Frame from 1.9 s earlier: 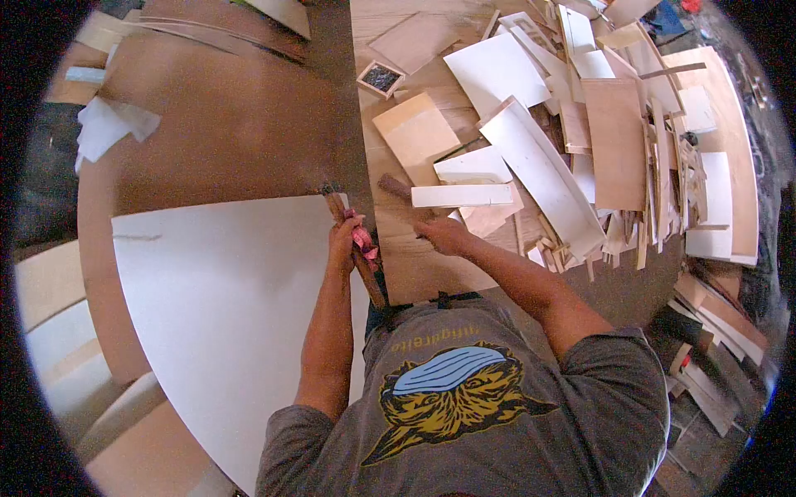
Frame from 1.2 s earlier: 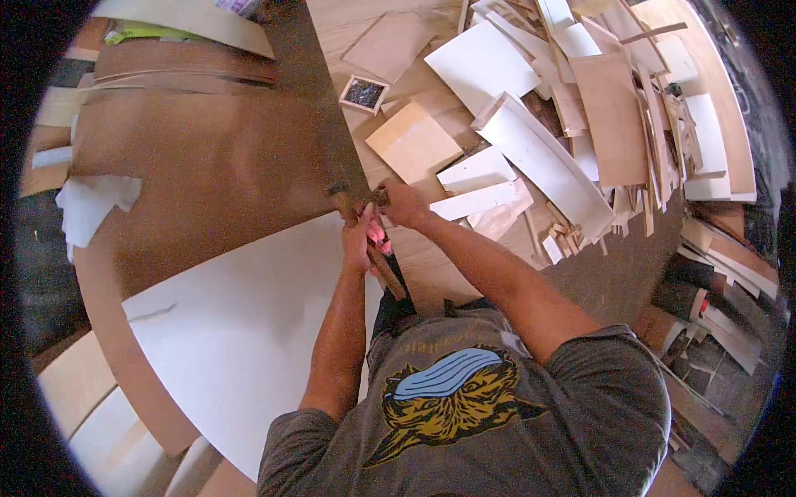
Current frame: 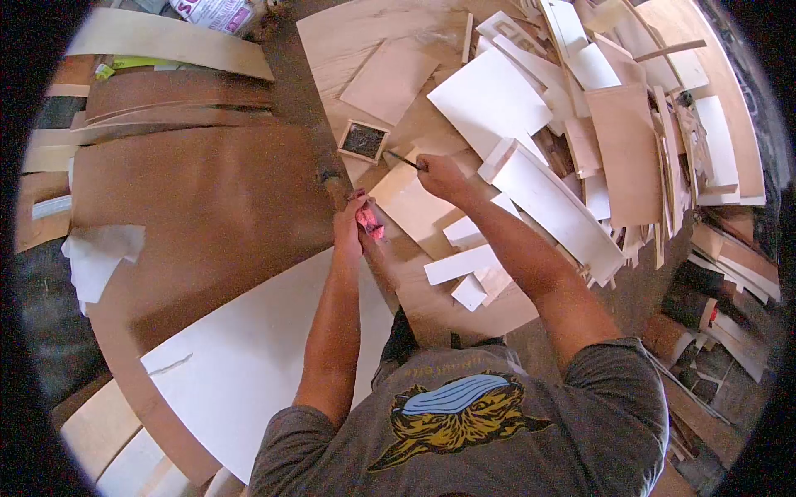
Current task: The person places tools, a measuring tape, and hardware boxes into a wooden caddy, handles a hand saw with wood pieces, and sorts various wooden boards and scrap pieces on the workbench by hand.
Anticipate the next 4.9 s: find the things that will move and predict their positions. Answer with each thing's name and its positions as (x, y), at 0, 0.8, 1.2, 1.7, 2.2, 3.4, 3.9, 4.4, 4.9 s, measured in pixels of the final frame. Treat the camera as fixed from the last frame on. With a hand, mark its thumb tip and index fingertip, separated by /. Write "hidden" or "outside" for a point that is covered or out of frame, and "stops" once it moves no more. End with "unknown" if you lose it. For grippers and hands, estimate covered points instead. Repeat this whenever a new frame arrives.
hammer bundled with pink measuring tape: (358, 224) (348, 208) (366, 254) (460, 350) (518, 398) (678, 331) (698, 290) (700, 270) (691, 257)
square wooden box of dark nails: (363, 140) (360, 144) (383, 188) (476, 296) (552, 364) (697, 320) (710, 278) (707, 252) (690, 233)
thin dark metal tool: (404, 160) hidden hidden hidden hidden hidden hidden hidden (690, 220)
left hand: (362, 199)/(364, 197) (348, 182)/(351, 179) (363, 226)/(370, 221) (459, 327)/(458, 309) (533, 382)/(534, 371) (690, 321)/(688, 317) (707, 282)/(704, 280) (707, 257)/(704, 254) (696, 242)/(692, 239)
right hand: (422, 172)/(423, 169) (373, 165)/(382, 127) (398, 226)/(415, 174) (492, 333)/(513, 281) (550, 391)/(582, 357) (691, 332)/(701, 324) (710, 290)/(716, 285) (711, 266)/(716, 255) (689, 230)/(686, 226)

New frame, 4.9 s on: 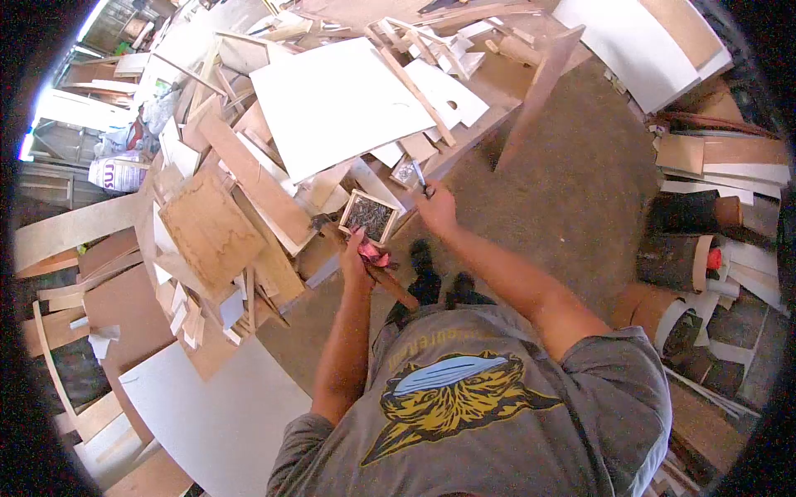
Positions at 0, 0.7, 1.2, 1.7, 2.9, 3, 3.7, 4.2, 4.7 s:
hammer bundled with pink measuring tape: (368, 261) (376, 239) (432, 245) (541, 228) (583, 160) (586, 151) (645, 132) (654, 101) (647, 54)
square wooden box of dark nails: (368, 216) (384, 201) (433, 200) (555, 187) (600, 127) (601, 120) (653, 107) (657, 80) (646, 38)
shallow rectangular wooden box with pale bottom: (405, 173) (408, 175) (468, 178) (591, 165) (623, 100) (622, 97) (668, 91) (670, 64) (653, 24)
thin dark metal tool: (420, 176) (427, 172) (488, 176) (611, 159) (637, 131) (636, 126) (675, 113) (677, 84) (662, 40)
left hand: (360, 231)/(363, 228) (374, 213)/(374, 211) (426, 212)/(422, 209) (546, 193)/(541, 195) (594, 125)/(587, 123) (597, 120)/(590, 118) (651, 106)/(645, 105) (655, 81)/(651, 81) (645, 38)/(641, 39)
right hand: (407, 199)/(423, 190) (417, 183)/(425, 190) (476, 190)/(481, 198) (599, 173)/(601, 172) (626, 131)/(635, 119) (627, 126)/(637, 115) (670, 115)/(676, 106) (673, 84)/(677, 76) (658, 38)/(658, 34)

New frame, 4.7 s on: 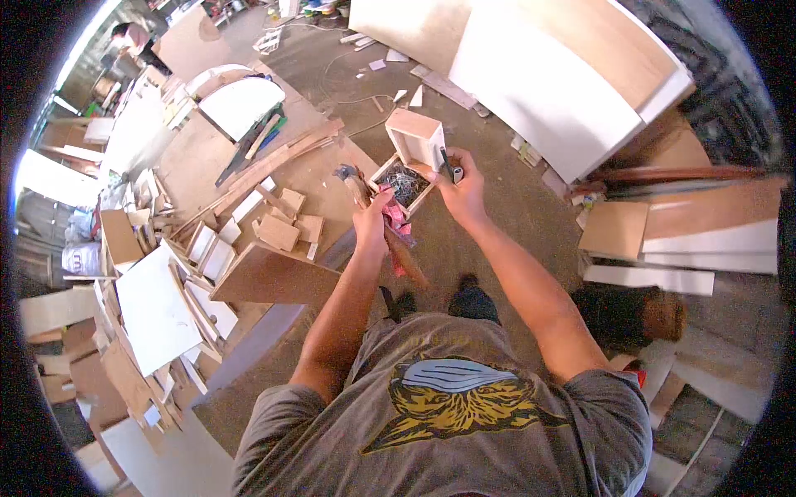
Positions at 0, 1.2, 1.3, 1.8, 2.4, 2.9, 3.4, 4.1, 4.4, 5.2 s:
hammer bundled with pink measuring tape: (389, 229) (349, 223) (344, 216) (358, 193) (373, 84) (335, 45) (302, 55) (291, 52) (293, 51) (284, 53)
square wooden box of dark nails: (402, 184) (328, 202) (326, 196) (337, 174) (349, 70) (315, 41) (281, 55) (269, 61) (271, 59) (263, 61)
shallow rectangular wooden box with pale bottom: (417, 142) (330, 169) stops
thin dark metal tool: (448, 166) (339, 154) (337, 160) (327, 154) (344, 55) (317, 32) (277, 39) hidden hidden hidden
black plastic bag: hidden hidden hidden hidden (253, 80) (253, 80) (253, 80) (253, 90) (242, 68) (236, 68)
left hand: (390, 190)/(388, 192) (328, 208)/(328, 211) (326, 202)/(327, 206) (340, 180)/(340, 186) (350, 76)/(354, 80) (317, 40)/(318, 43) (286, 55)/(286, 59) (275, 57)/(274, 65) (277, 55)/(277, 62) (267, 58)/(268, 65)
right hand: (430, 172)/(442, 154) (340, 166)/(347, 166) (338, 170)/(345, 171) (332, 162)/(337, 163) (350, 58)/(350, 66) (321, 34)/(324, 38) (282, 39)/(279, 44) (254, 82)/(250, 86) (246, 61)/(242, 63) (235, 64)/(235, 65)

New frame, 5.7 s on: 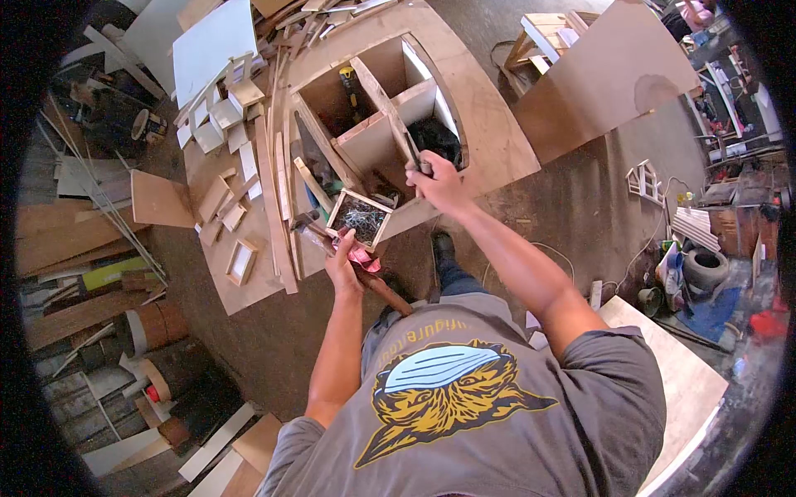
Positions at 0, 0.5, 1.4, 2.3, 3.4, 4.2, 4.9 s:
hammer bundled with pink measuring tape: (359, 263) (351, 265) (353, 261) (339, 269) (353, 273) (365, 267) (362, 268)
square wooden box of dark nails: (359, 220) (354, 222) (354, 217) (340, 227) (360, 230) (376, 224) (399, 198)
left hand: (349, 234)/(348, 229) (345, 236)/(343, 231) (346, 232)/(346, 227) (330, 242)/(328, 237) (349, 242)/(347, 236) (366, 236)/(365, 232) (352, 238)/(352, 238)
right hand: (410, 171)/(411, 168) (396, 153)/(396, 158) (396, 139)/(394, 142) (380, 199)/(383, 175) (390, 189)/(395, 175) (392, 220)/(389, 204) (414, 191)/(413, 185)

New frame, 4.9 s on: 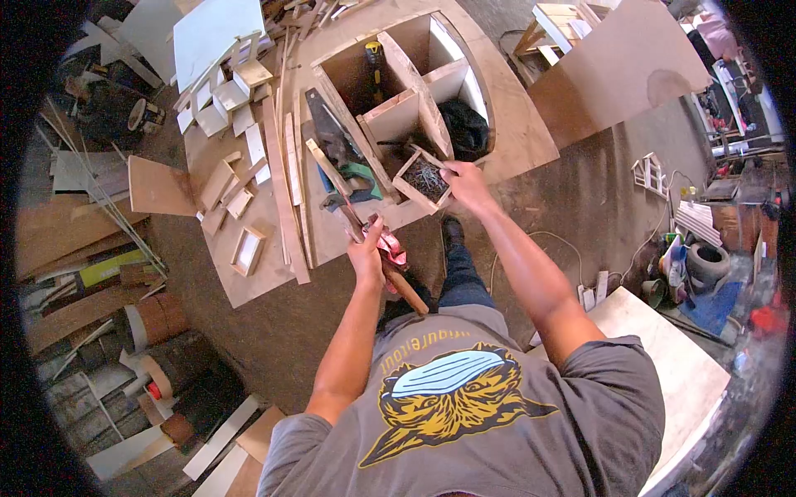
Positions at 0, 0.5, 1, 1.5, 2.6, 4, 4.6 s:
square wooden box of dark nails: (425, 180) (418, 163) (425, 176) (407, 203) (384, 216) (408, 202) (425, 171)
black and silver hand tool: (412, 162) (412, 162) (412, 162) (412, 162) (420, 169) (456, 117) (456, 117)
left hand: (377, 221)/(375, 221) (374, 225)/(370, 226) (368, 228)/(368, 230) (379, 214)/(386, 221) (369, 225)/(365, 222) (394, 212)/(384, 212) (378, 215)/(378, 220)
right hand: (442, 172)/(441, 167) (435, 160)/(447, 164) (445, 173)/(445, 177) (429, 198)/(435, 196) (425, 180)/(432, 172) (428, 197)/(434, 197) (446, 169)/(449, 170)

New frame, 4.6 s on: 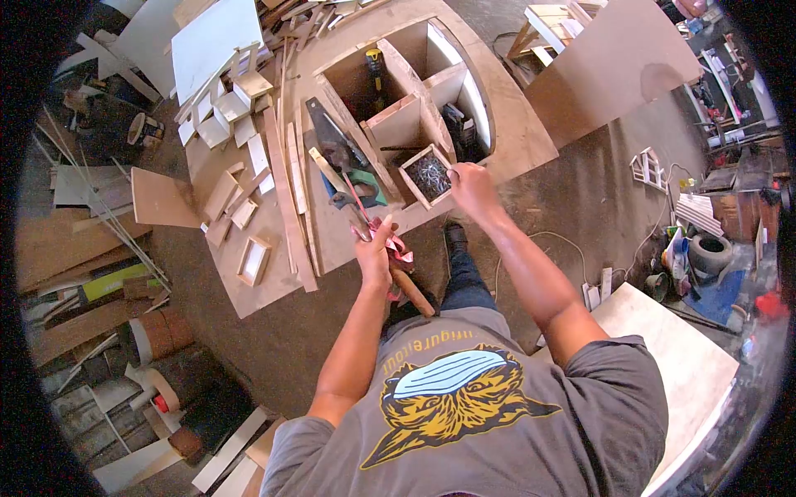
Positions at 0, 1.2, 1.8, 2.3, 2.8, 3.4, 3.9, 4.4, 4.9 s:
hammer bundled with pink measuring tape: (392, 255) (446, 206) (474, 107) (428, 86) (410, 75) (394, 77) (387, 79) (390, 75) (381, 65)
square wooden box of dark nails: (429, 175) hidden (407, 175) (407, 175) hidden hidden hidden hidden hidden
left hand: (385, 219)/(385, 225) (417, 166)/(428, 165) (436, 87)/(458, 84) (386, 84)/(414, 71) (373, 82)/(408, 61) (371, 83)/(404, 66) (363, 83)/(391, 67) (379, 78)/(398, 65) (365, 75)/(390, 57)
right hand: (450, 172)/(453, 173) (445, 207)/(449, 165) (485, 95)/(467, 73) (412, 67)/(407, 70) (398, 72)/(407, 70) (386, 70)/(394, 67) (377, 75)/(386, 73) (379, 66)/(386, 63) (371, 65)/(382, 55)

